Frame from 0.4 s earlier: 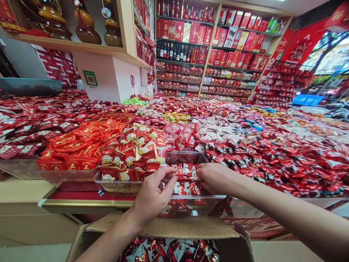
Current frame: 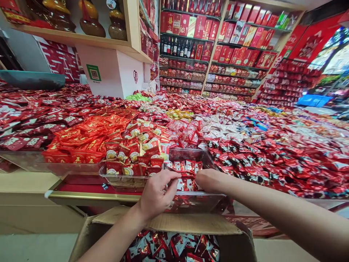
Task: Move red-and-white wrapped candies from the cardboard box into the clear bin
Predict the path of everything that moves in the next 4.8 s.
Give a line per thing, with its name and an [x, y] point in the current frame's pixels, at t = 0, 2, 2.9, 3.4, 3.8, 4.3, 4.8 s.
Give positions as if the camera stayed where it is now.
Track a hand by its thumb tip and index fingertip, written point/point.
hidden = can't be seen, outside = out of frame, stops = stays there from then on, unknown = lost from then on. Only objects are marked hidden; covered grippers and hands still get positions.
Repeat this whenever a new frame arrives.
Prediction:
red-and-white wrapped candy: hidden [193, 248] [182, 234] [186, 229] [217, 188] hidden hidden
red-and-white wrapped candy: hidden [166, 249] [163, 255] outside [151, 253] [146, 219] [145, 219]
left hand: [177, 181]/[182, 178] [183, 245]/[179, 221] [183, 244]/[179, 215] [184, 236]/[183, 228] [168, 224]/[167, 222] [157, 195]/[154, 193] [155, 194]/[153, 193]
right hand: [202, 183]/[200, 185] [196, 253]/[190, 249] outside/[192, 246] [199, 235]/[199, 230] [226, 199]/[218, 186] [209, 191]/[204, 194] [204, 211]/[209, 202]

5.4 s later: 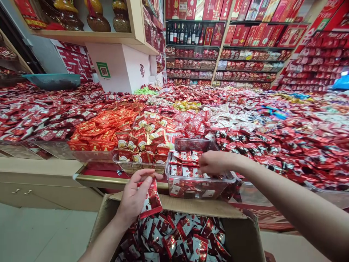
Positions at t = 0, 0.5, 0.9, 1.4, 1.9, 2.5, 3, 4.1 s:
red-and-white wrapped candy: [150, 198] [179, 180] hidden hidden hidden hidden hidden hidden
red-and-white wrapped candy: hidden [175, 212] [168, 201] [165, 199] [167, 200] [192, 172] [185, 159] [196, 143]
left hand: [152, 176]/[153, 172] [181, 173]/[176, 154] [183, 173]/[185, 167] [179, 173]/[181, 170] [175, 163]/[178, 161] [193, 167]/[194, 161] [188, 155]/[178, 137] [199, 140]/[194, 144]
right hand: [200, 172]/[207, 175] [179, 174]/[189, 179] [213, 164]/[212, 164] [218, 176]/[214, 178] [194, 166]/[197, 168] [197, 167]/[203, 169] [197, 170]/[197, 172] [196, 149]/[202, 153]

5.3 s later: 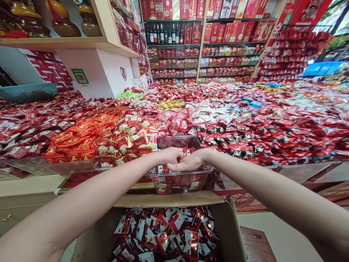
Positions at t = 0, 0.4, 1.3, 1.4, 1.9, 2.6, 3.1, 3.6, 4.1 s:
left hand: [182, 167]/[180, 167] [179, 177]/[177, 175] [178, 189]/[182, 181] [177, 189]/[181, 182] [171, 190]/[178, 182] [171, 188]/[177, 180] [172, 185]/[177, 181] [179, 183]/[177, 182] [172, 187]/[177, 181]

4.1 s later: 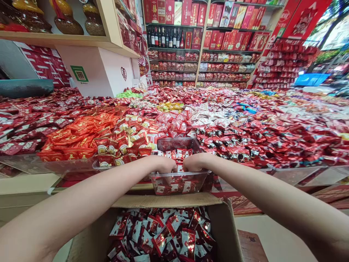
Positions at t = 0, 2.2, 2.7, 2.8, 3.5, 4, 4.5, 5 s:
red-and-white wrapped candy: hidden hidden hidden hidden [160, 160] [163, 158] [174, 146] [164, 166]
left hand: [172, 188]/[176, 182] [146, 248]/[155, 218] unknown
right hand: [192, 182]/[190, 177] [177, 243]/[164, 221] [165, 221]/[157, 212] unknown

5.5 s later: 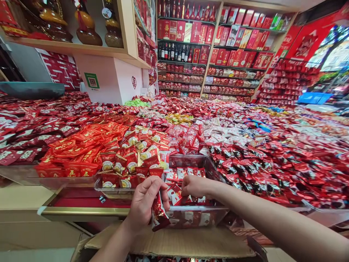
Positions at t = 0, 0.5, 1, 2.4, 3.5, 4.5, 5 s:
red-and-white wrapped candy: [159, 210] [160, 211] [161, 209] [189, 186] [183, 194] [184, 199] [184, 199]
left hand: [160, 181]/[165, 189] [160, 181]/[165, 188] [158, 179]/[165, 184] [171, 181]/[171, 171] [168, 189]/[175, 185] [168, 190]/[175, 187] [167, 191]/[175, 189]
right hand: [183, 196]/[185, 199] [179, 200]/[180, 198] [173, 184]/[180, 189] [188, 185]/[192, 180] [187, 194]/[190, 193] unknown

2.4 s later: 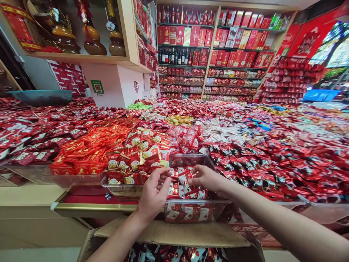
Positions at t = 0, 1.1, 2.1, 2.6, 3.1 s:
red-and-white wrapped candy: [188, 183] [183, 191] [182, 193] [182, 193] hidden
left hand: [170, 178]/[170, 168] [168, 184]/[174, 180] [167, 185]/[173, 182] [166, 186]/[173, 184] [155, 194]/[178, 183]
right hand: [187, 182]/[191, 177] [187, 191]/[190, 190] unknown

